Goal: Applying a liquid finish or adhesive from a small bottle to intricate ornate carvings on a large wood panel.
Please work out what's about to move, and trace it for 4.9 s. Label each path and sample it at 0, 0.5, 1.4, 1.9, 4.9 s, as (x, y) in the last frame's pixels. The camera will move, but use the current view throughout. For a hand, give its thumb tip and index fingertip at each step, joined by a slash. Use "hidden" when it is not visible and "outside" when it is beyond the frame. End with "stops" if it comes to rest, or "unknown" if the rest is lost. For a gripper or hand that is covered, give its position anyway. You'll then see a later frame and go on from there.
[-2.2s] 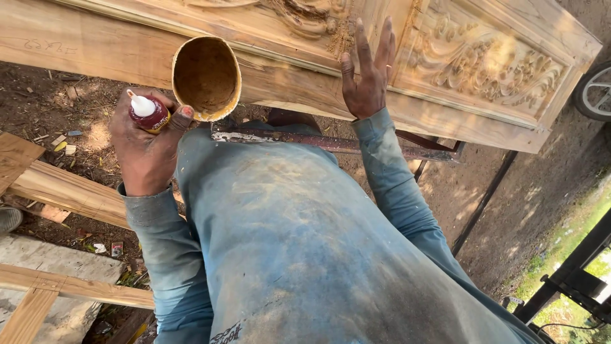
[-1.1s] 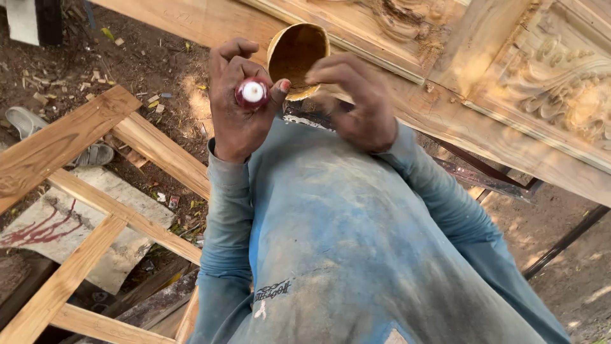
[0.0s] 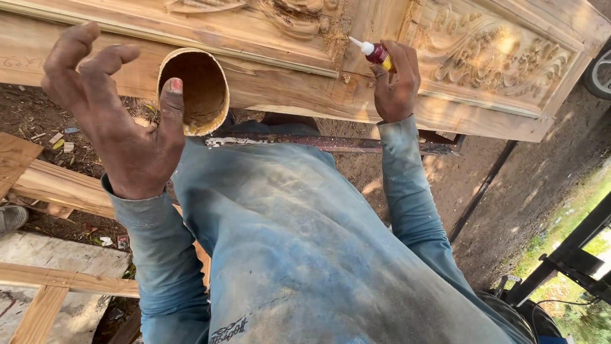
small maroon glue bottle with white nozzle: (377, 54) (379, 47) (379, 44) (381, 31) hidden
stained white cup of sawdust filler: (194, 91) (194, 91) (194, 91) (194, 91) (207, 91)
left hand: (173, 85)/(133, 61) (186, 84)/(151, 67) (192, 83)/(158, 68) (190, 88)/(148, 64) (233, 114)/(170, 60)
right hand: (369, 62)/(383, 42) (390, 62)/(387, 34) (382, 52)/(383, 30) (389, 36)/(383, 17) unknown

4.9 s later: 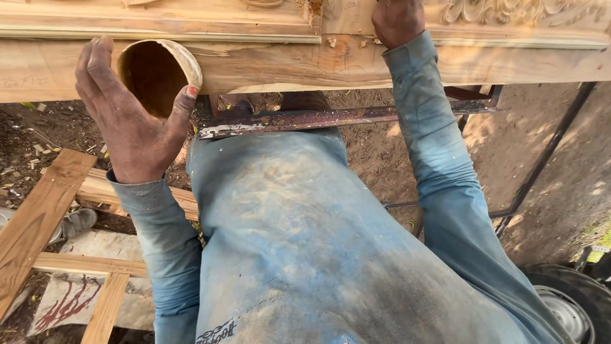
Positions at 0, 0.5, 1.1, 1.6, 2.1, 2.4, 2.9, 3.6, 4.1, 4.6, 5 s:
small maroon glue bottle with white nozzle: hidden hidden (454, 17) (527, 46) (543, 125) (570, 113) (594, 70) (580, 57) stops
stained white cup of sawdust filler: (160, 76) (180, 76) (273, 77) (422, 82) (510, 118) (551, 110) (581, 82) (591, 78) (566, 79) (568, 72) (544, 74)
left hand: (189, 96)/(109, 49) (216, 94)/(130, 46) (281, 97)/(231, 57) (407, 105)/(408, 59) (493, 128)/(504, 97) (526, 124)/(549, 87) (560, 97)/(579, 60) (566, 100)/(604, 60) (536, 92)/(587, 59) (526, 96)/(569, 37) (517, 94)/(542, 48)

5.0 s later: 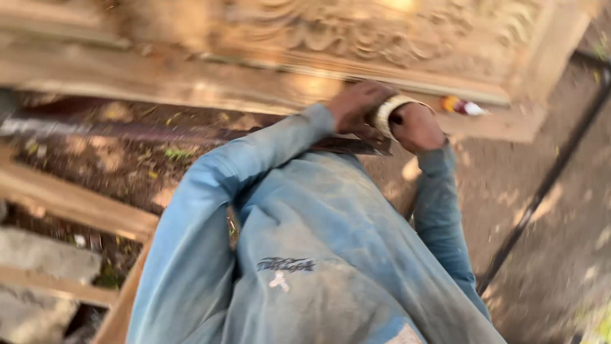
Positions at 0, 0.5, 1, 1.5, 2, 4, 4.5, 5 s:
stained white cup of sawdust filler: (398, 117) (397, 117) (397, 120) (385, 127) stops
left hand: (377, 136)/(396, 88) (372, 131)/(397, 87) (369, 134)/(389, 86) (352, 120)/(361, 94) (197, 16)/(191, 18) outside/(182, 4) outside outside
right hand: (394, 123)/(390, 115) (390, 122)/(393, 116) (419, 121)/(418, 113) (379, 27)/(378, 22) outside (411, 139)/(418, 129) (327, 96)/(333, 79) outside

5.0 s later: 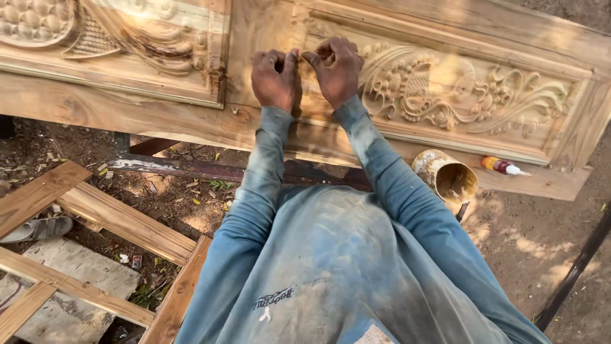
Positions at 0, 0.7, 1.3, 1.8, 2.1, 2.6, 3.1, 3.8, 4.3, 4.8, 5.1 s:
left hand: (294, 50)/(285, 63) (286, 58)/(287, 60) (298, 59)/(290, 61) (297, 57)/(290, 68) (293, 57)/(287, 70) (282, 55)/(283, 62) (285, 86)/(296, 54) (281, 77)/(291, 49) (280, 77)/(286, 46) (286, 77)/(274, 42) (292, 77)/(274, 42)
right hand: (303, 52)/(321, 55) (302, 54)/(322, 59) (303, 54)/(322, 59) (307, 49)/(321, 55) (303, 59)/(317, 61) (315, 54)/(320, 55) (305, 88)/(309, 48) (299, 85)/(299, 50) (301, 81)/(310, 46) (307, 85)/(311, 56) (311, 87)/(310, 64)

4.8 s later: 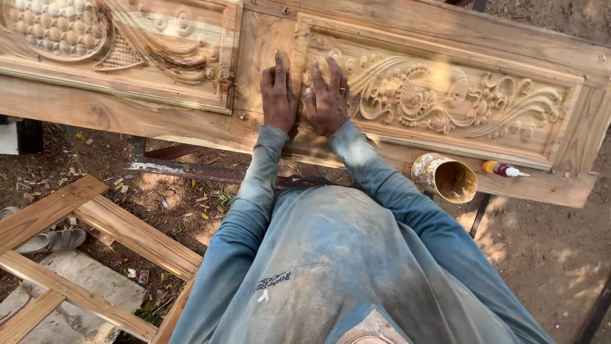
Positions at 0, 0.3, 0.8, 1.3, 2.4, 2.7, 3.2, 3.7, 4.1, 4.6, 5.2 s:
small maroon glue bottle with white nozzle: (499, 169) (499, 169) (499, 169) (499, 169) (499, 169) (499, 169) (499, 169) (514, 177) (462, 154) (315, 82) (319, 81)
left hand: (287, 83)/(275, 49) (293, 83)/(276, 49) (289, 85)/(286, 56) (286, 86)/(289, 53) (282, 83)/(291, 57) (285, 78)/(293, 57) (270, 87)/(285, 67) (265, 139)/(264, 136) (282, 123)/(282, 115) (196, 108)/(197, 101) (149, 90)/(141, 77)
right hand: (307, 90)/(310, 61) (311, 91)/(309, 69) (309, 93)/(306, 71) (299, 90)/(302, 59) (352, 189)/(362, 185) (408, 236)/(408, 236) (504, 211)/(503, 212) (512, 167)/(518, 166) (468, 163)/(475, 132) (309, 87)/(319, 71) (318, 87)/(321, 69)

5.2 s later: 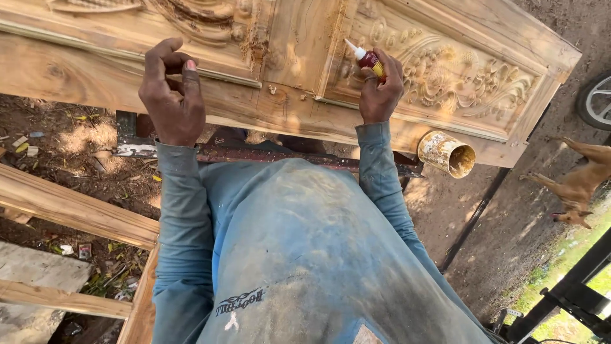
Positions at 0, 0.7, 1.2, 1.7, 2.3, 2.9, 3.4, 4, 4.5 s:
small maroon glue bottle with white nozzle: (368, 60) (373, 58) (377, 51) (377, 43) stops
right hand: (368, 67)/(377, 50) (368, 65)/(378, 46) (381, 59)/(379, 39) (383, 56)/(376, 32) (383, 46)/(376, 30) (380, 44)/(372, 26) (384, 45)/(375, 25) (380, 47)/(376, 30) (381, 43)/(378, 25)

